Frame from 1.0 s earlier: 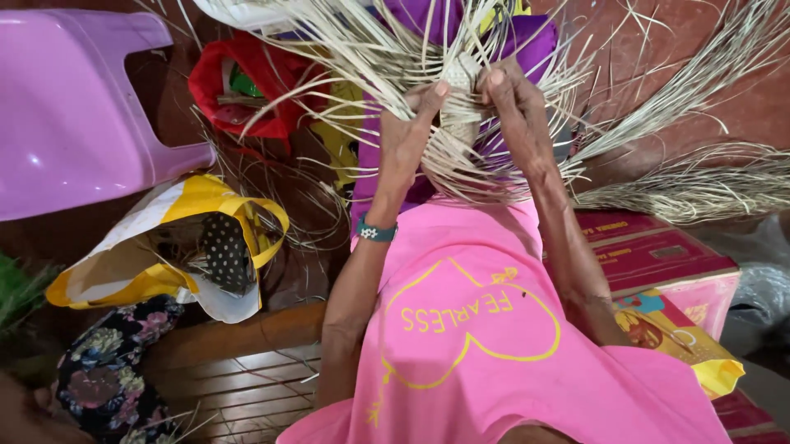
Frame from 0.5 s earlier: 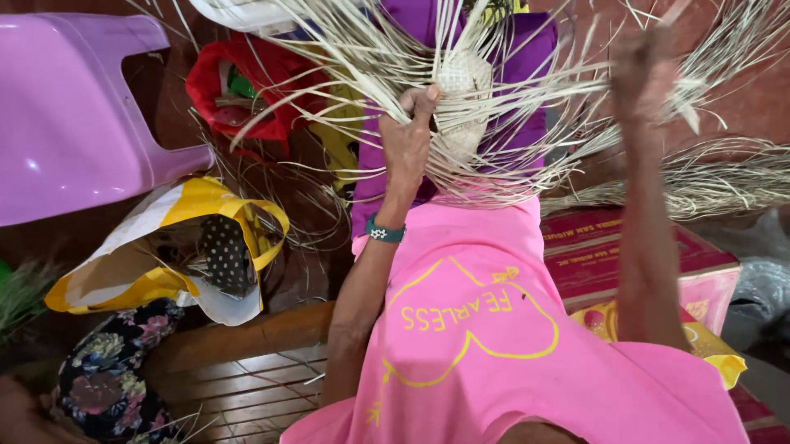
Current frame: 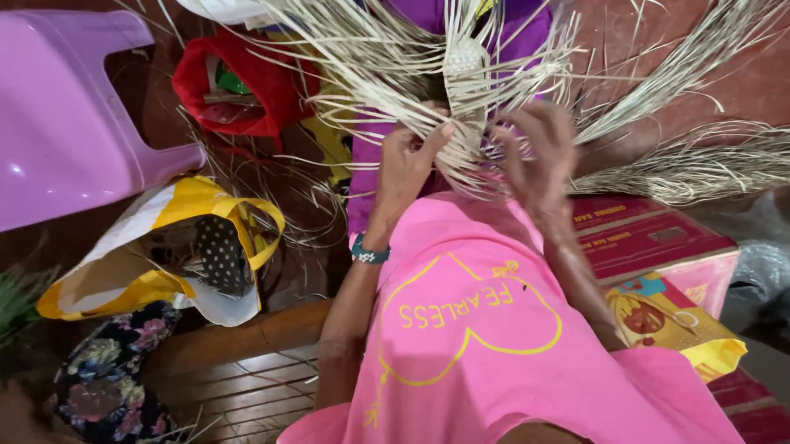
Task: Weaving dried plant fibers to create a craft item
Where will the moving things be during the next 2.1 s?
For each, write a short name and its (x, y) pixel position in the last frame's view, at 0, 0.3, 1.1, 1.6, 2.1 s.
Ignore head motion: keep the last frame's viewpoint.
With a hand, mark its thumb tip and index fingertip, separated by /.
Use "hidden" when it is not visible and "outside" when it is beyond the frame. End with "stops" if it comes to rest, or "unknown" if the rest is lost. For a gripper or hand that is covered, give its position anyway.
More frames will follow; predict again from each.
partly woven straw craft with loose fibers: (464, 90) (464, 88) (443, 133) (424, 142) (440, 126)
left hand: (449, 121)/(447, 111) (467, 121)/(470, 129) (435, 164)/(433, 174) (407, 160)/(408, 171) (408, 147)/(378, 146)
right hand: (521, 128)/(516, 108) (486, 117)/(493, 101) (465, 161)/(469, 168) (405, 187)/(428, 176) (449, 164)/(451, 163)

